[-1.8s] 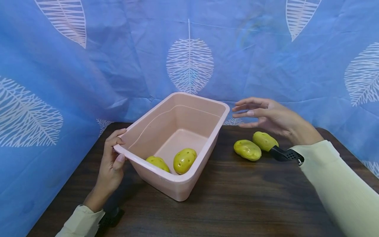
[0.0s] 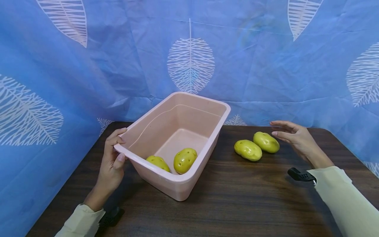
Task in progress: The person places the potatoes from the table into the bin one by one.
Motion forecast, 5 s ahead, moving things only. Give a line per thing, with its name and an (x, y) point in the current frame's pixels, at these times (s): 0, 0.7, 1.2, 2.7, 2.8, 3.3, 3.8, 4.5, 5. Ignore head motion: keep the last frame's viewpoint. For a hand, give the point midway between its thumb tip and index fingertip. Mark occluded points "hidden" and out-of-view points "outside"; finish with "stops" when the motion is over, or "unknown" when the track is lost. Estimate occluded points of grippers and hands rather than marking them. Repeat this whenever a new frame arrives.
yellow potato: (266, 142) (266, 142) (266, 142) (267, 142) (268, 141) (269, 140) (269, 137) (265, 135) (261, 134)
right hand: (276, 128) (270, 132) (265, 135) (265, 136) (265, 136) (267, 134) (268, 132) (263, 129) (258, 128)

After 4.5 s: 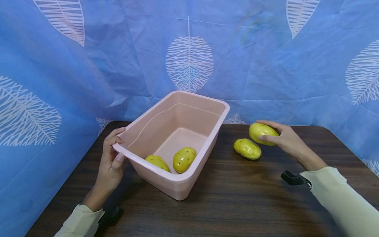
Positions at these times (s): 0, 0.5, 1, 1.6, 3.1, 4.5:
yellow potato: (264, 134) (260, 133) (256, 131) (250, 131) (225, 128) (187, 118)
right hand: (262, 128) (257, 127) (253, 125) (246, 125) (220, 123) (184, 111)

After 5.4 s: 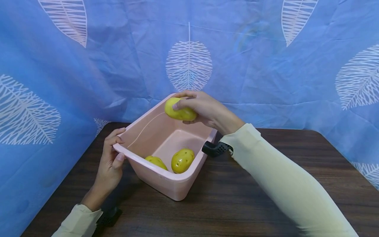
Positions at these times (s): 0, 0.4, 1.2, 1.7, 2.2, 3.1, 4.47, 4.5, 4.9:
yellow potato: (181, 109) (179, 107) (178, 104) (178, 104) (175, 105) (178, 112) (170, 156) stops
right hand: (176, 102) (175, 100) (176, 99) (180, 100) (178, 101) (180, 107) (183, 106) stops

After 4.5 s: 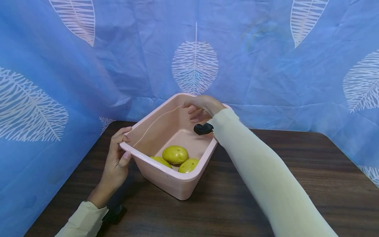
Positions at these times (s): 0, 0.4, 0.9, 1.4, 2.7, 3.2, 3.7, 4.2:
right hand: (189, 106) (189, 106) (188, 103) (192, 101) (223, 106) (247, 113) (255, 124) (256, 132)

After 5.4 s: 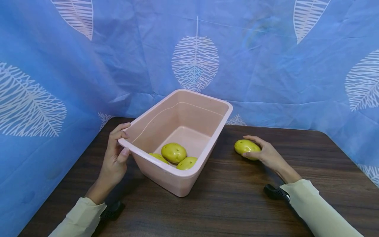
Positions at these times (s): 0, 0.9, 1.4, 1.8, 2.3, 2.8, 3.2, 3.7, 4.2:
yellow potato: (248, 149) (247, 149) (248, 144) (250, 141) (255, 136) (255, 130) (248, 124) (231, 118) (211, 108)
right hand: (247, 144) (247, 146) (247, 141) (250, 137) (253, 131) (253, 124) (246, 117) (229, 113) (210, 104)

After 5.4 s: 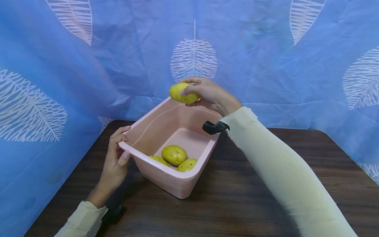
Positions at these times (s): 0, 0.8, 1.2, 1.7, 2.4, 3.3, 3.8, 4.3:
yellow potato: (185, 93) (182, 97) (183, 101) (183, 104) (181, 110) (178, 122) (186, 144) (186, 144)
right hand: (184, 88) (182, 92) (184, 97) (185, 102) (182, 107) (184, 111) (183, 108) (185, 105)

